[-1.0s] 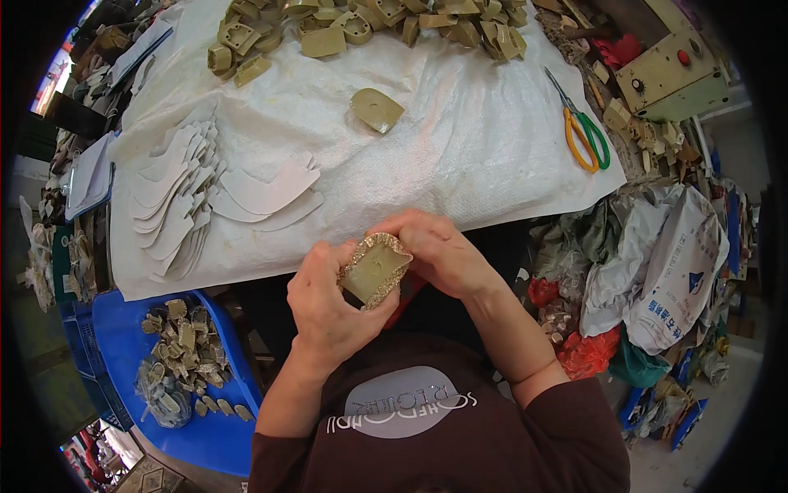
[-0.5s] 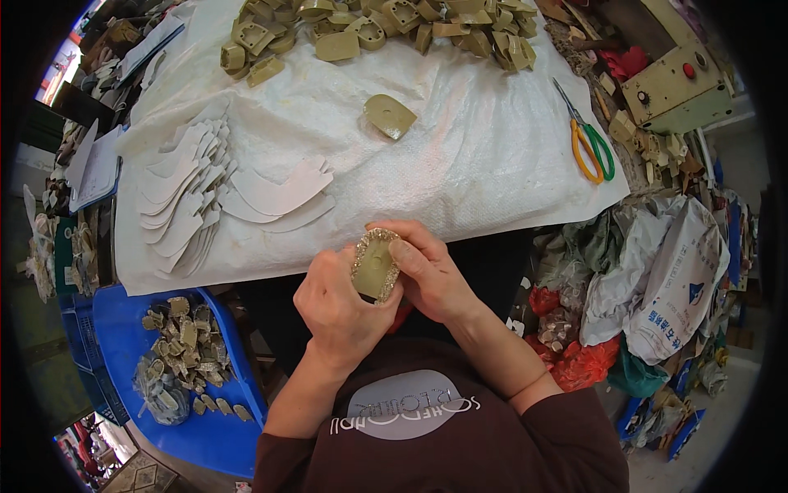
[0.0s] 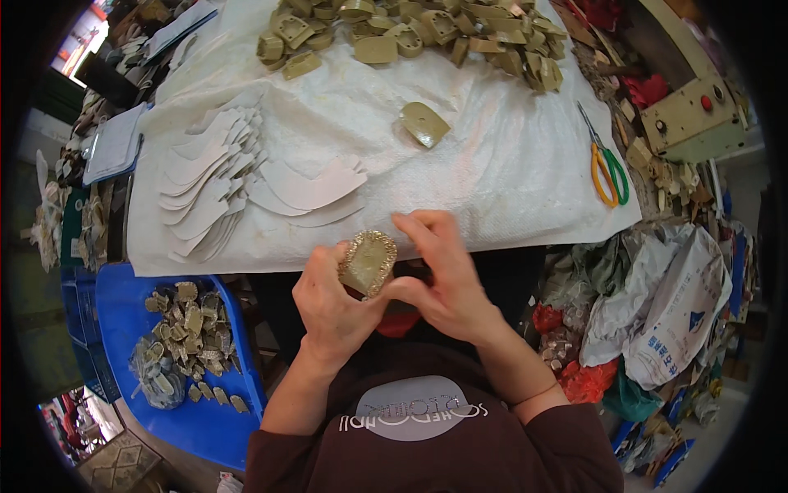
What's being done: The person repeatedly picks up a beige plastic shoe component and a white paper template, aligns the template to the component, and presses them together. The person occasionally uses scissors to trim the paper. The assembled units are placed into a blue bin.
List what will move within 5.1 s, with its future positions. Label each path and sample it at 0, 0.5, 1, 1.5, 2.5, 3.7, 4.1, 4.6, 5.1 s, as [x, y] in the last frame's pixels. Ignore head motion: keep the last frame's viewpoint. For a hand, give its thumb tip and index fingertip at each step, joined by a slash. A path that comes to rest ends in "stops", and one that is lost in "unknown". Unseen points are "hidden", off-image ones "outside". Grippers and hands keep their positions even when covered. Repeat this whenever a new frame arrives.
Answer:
beige shoe heel with glittery trim: [367, 263] [190, 324] hidden hidden hidden hidden hidden hidden hidden
beige plastic shoe heel: [424, 124] [424, 124] [424, 124] [424, 124] [480, 114] [407, 283] [407, 276] [399, 268] [394, 252]
curved white paper template: hidden hidden [293, 188] [365, 127] [392, 189] [366, 249] [371, 253] [362, 256] [376, 261]
left hand: [381, 271]/[348, 248] [202, 315]/[173, 311] [265, 271]/[248, 242] [317, 250]/[291, 207] [398, 205]/[413, 176] [347, 264]/[382, 237] [360, 272]/[391, 248] [336, 269]/[352, 243] [374, 274]/[380, 245]
right hand: [392, 282]/[391, 233] outside [341, 212]/[330, 192] [390, 152]/[389, 138] [493, 109]/[490, 107] [411, 274]/[419, 265] [409, 268]/[422, 256] [408, 278]/[409, 261] [408, 271]/[404, 253]

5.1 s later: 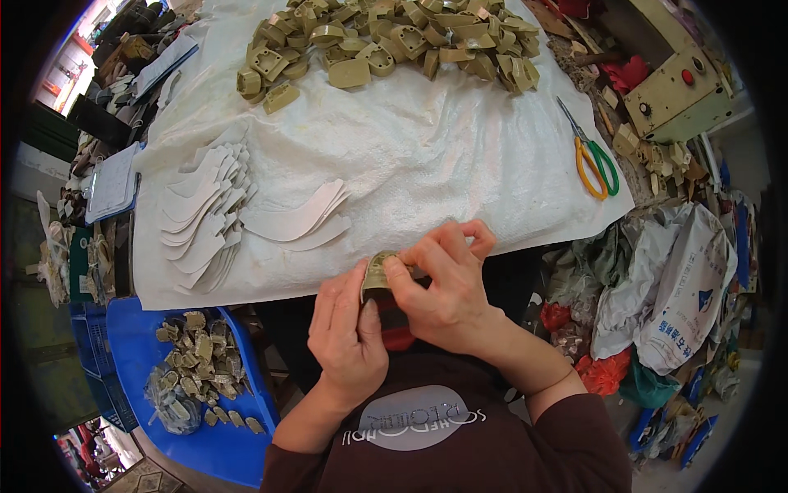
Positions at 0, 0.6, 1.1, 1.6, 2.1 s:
beige plastic shoe heel: [380, 271] [392, 297] [347, 284] [397, 299] [390, 290]
curved white paper template: [364, 281] [375, 288] [384, 295] [413, 282] [409, 289]
left hand: [365, 293]/[367, 266] [392, 300]/[386, 292] [345, 302]/[344, 305] [389, 320]/[388, 324] [383, 307]/[381, 309]
right hand: [397, 288]/[390, 272] [399, 315]/[385, 294] [398, 313]/[401, 285] [449, 279]/[418, 280] [426, 282]/[399, 270]

